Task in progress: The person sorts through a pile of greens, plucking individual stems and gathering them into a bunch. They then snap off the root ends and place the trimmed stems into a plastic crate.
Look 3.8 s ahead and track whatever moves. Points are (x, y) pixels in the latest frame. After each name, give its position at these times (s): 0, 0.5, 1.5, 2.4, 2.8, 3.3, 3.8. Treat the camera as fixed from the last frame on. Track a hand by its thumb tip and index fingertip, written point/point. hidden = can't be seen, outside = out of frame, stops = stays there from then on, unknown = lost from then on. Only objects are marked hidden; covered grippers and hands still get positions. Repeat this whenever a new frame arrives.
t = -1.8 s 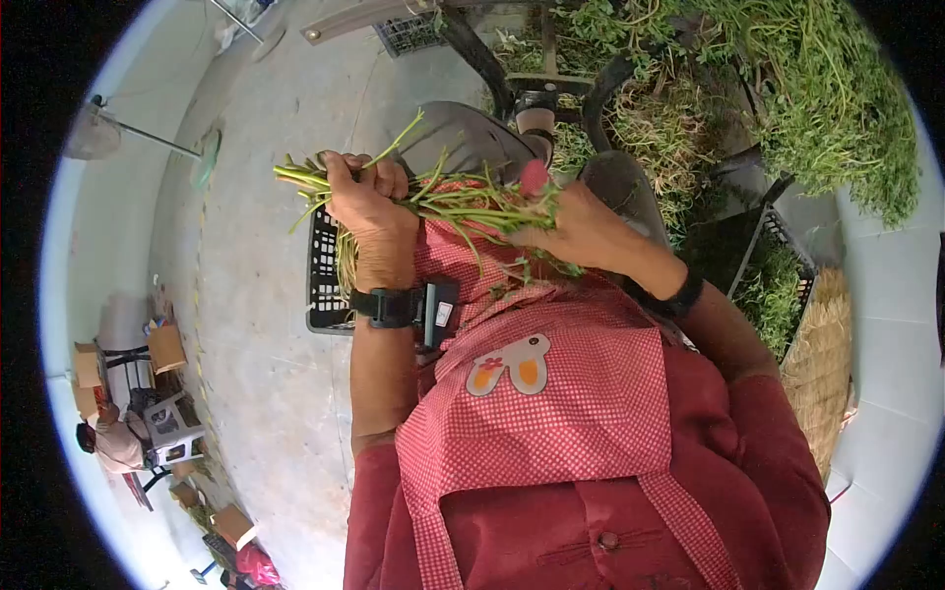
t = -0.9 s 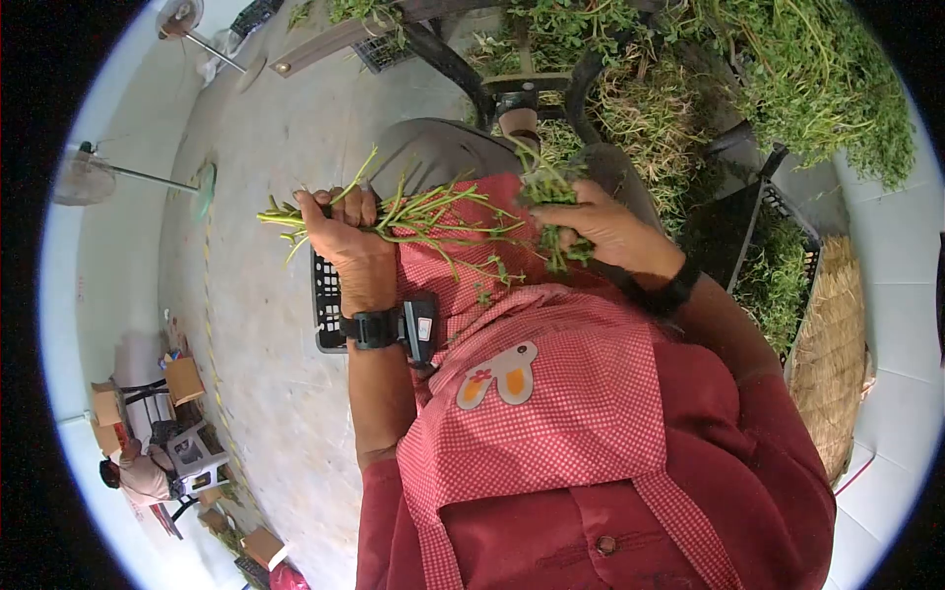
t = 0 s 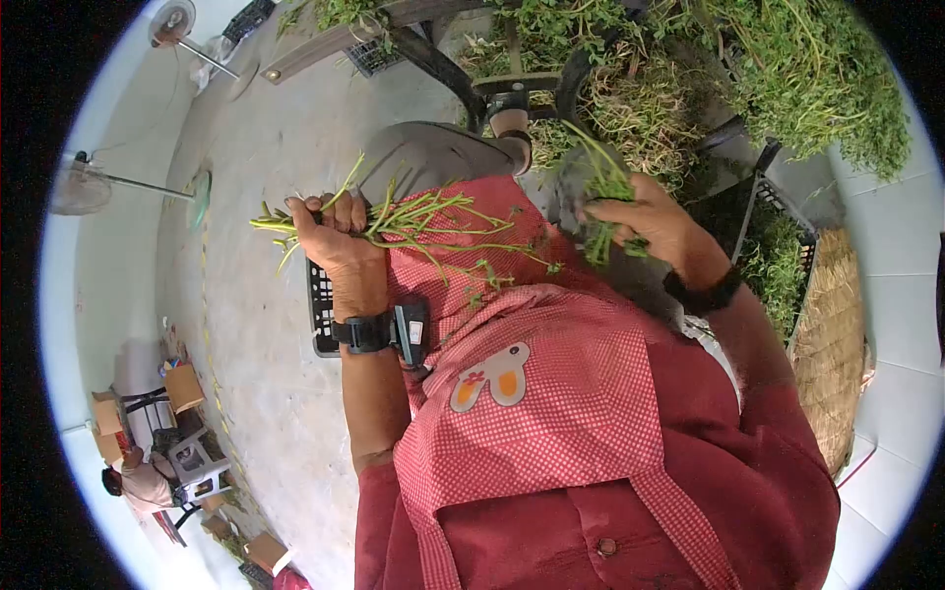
bunch of green stems: (369, 224) (368, 226) (362, 226) (366, 224) (368, 227) (420, 196) (465, 205)
handful of leafy sprigs: (608, 199) (534, 210) (486, 261) (524, 250) (652, 215) (703, 195) (591, 188)
left hand: (287, 201)/(317, 209) (286, 202)/(317, 210) (285, 200)/(314, 208) (283, 207)/(312, 212) (284, 209)/(314, 215) (379, 132)/(411, 153) (499, 168)/(492, 142)
right hand: (592, 204)/(589, 201) (513, 217)/(510, 209) (454, 280)/(470, 270) (500, 248)/(498, 245) (644, 180)/(631, 178) (710, 162)/(707, 188) (576, 150)/(593, 191)

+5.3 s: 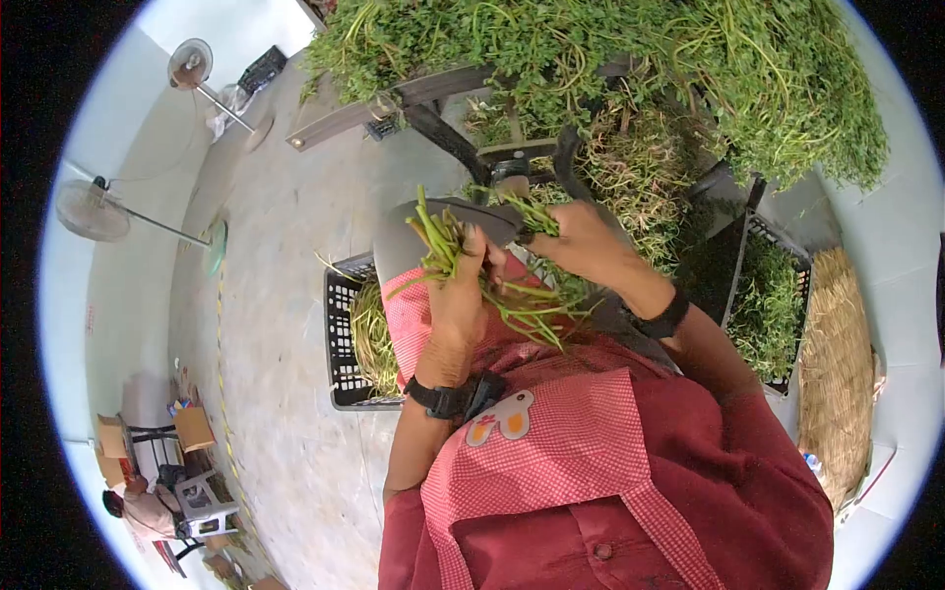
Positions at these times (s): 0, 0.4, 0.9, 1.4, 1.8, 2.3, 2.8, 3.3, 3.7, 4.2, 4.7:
bunch of green stems: (472, 274) (466, 278) (486, 275) (533, 287) (498, 278) (498, 282) (496, 271) (491, 271) (429, 292) (423, 285) (436, 286)
handful of leafy sprigs: (537, 221) (541, 215) (531, 242) (640, 214) (774, 273) hidden hidden hidden hidden hidden hidden
left hand: (470, 229)/(486, 248) (464, 228)/(470, 239) (484, 231)/(486, 235) (529, 265)/(527, 272) (456, 216)/(491, 230) (476, 227)/(510, 239) (495, 219)/(510, 235) (458, 214)/(484, 229) (351, 236)/(367, 271) (345, 235)/(358, 274) (360, 236)/(374, 272)
right hand: (533, 246)/(539, 232) (537, 236)/(552, 225) (538, 254)/(537, 233) (641, 208)/(644, 210) (766, 273)/(780, 255) (548, 253)/(535, 241) (558, 197)/(541, 213) (598, 189)/(594, 197) (762, 233)/(765, 225) (583, 275)/(572, 262) (514, 299)/(512, 292)

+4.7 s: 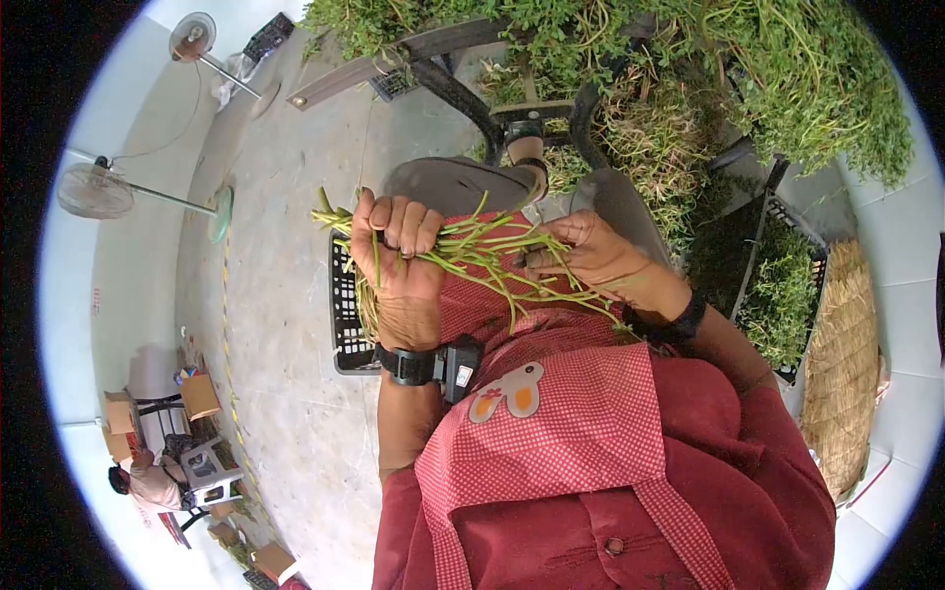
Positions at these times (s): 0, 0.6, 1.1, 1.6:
bunch of green stems: (440, 248) (411, 247) (426, 244) (404, 247)
left hand: (359, 194)/(372, 233) (353, 194)/(387, 208) (348, 202)/(374, 192) (325, 209)/(335, 213)
right hand: (525, 264)/(523, 257) (630, 212)/(617, 215) (631, 216)/(621, 224) (643, 224)/(629, 225)

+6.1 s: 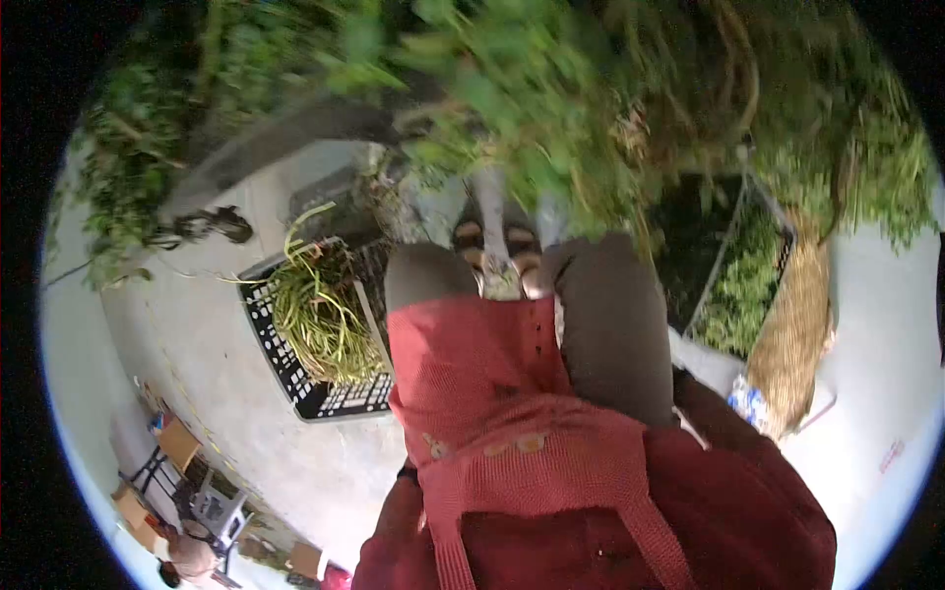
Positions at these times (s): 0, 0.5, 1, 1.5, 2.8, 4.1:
left hand: (448, 417)/(442, 411) (439, 432)/(429, 425) (362, 404)/(352, 392) (459, 414)/(421, 378) (557, 360)/(547, 318) (575, 363)/(584, 340)
right hand: (695, 287)/(699, 286) (676, 326)/(680, 322) (661, 304)/(667, 296) (566, 396)/(558, 374) (836, 301)/(812, 296) unknown

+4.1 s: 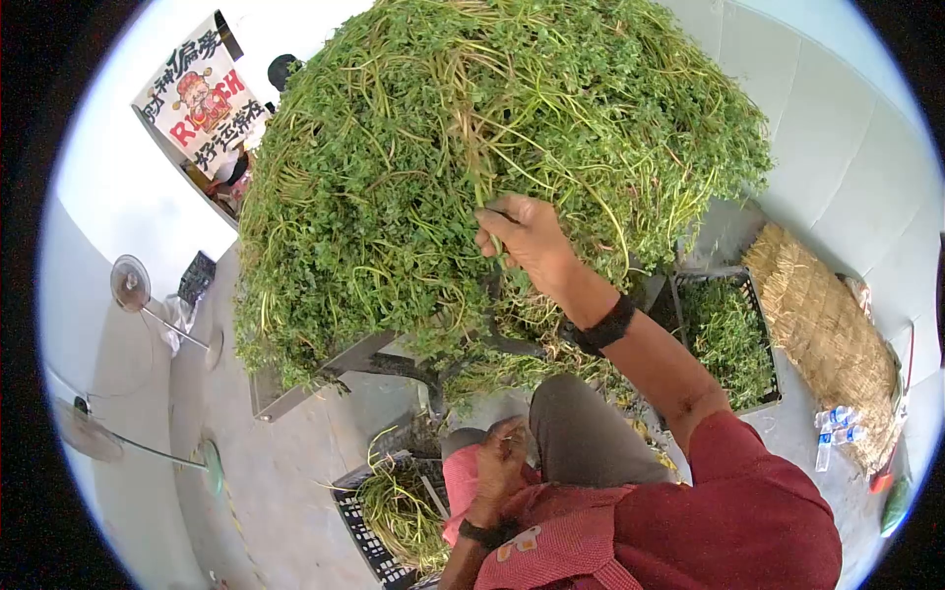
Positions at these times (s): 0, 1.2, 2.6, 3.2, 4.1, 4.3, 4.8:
few long green stalks: (480, 199) (613, 168) (661, 161) (520, 417) (520, 410) (523, 403) (527, 423)
left hand: (522, 436)/(520, 421) (537, 453)/(535, 444) (533, 451)/(531, 441) (457, 411)/(467, 382) (474, 429)/(481, 417) (501, 436)/(507, 425) (523, 443)/(524, 437)
right hand: (482, 217)/(480, 221) (630, 202)/(630, 187) (664, 147)/(662, 163) (530, 417)/(541, 428) (538, 389)/(527, 387) (530, 394)/(518, 391) (509, 413)/(510, 408)

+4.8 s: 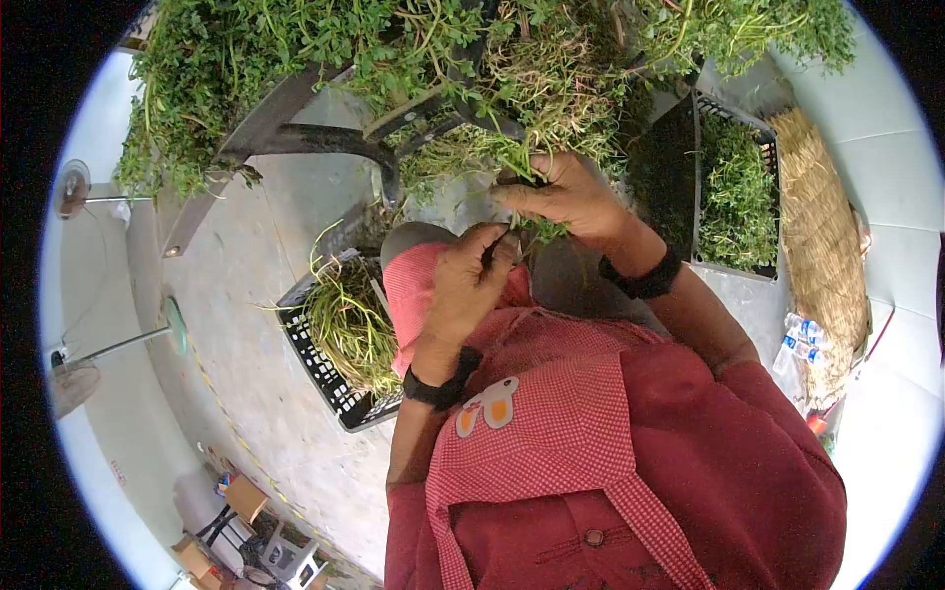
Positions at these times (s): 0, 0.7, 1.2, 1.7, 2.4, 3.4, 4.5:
few long green stalks: (520, 214) (434, 259) (503, 261) (392, 248) (415, 288) (412, 280) (387, 301)
left hand: (509, 245)/(509, 235) (456, 234)/(457, 230) (524, 243)/(525, 220) (337, 246)/(357, 237) (336, 243)/(358, 241) (340, 246)/(360, 242) (331, 256)/(337, 267)
right hand: (496, 195)/(496, 188) (542, 128)/(530, 141) (512, 175)/(513, 174) (587, 136)/(573, 146) (576, 137)/(552, 149) (589, 124)/(583, 104) (497, 210)/(491, 217)

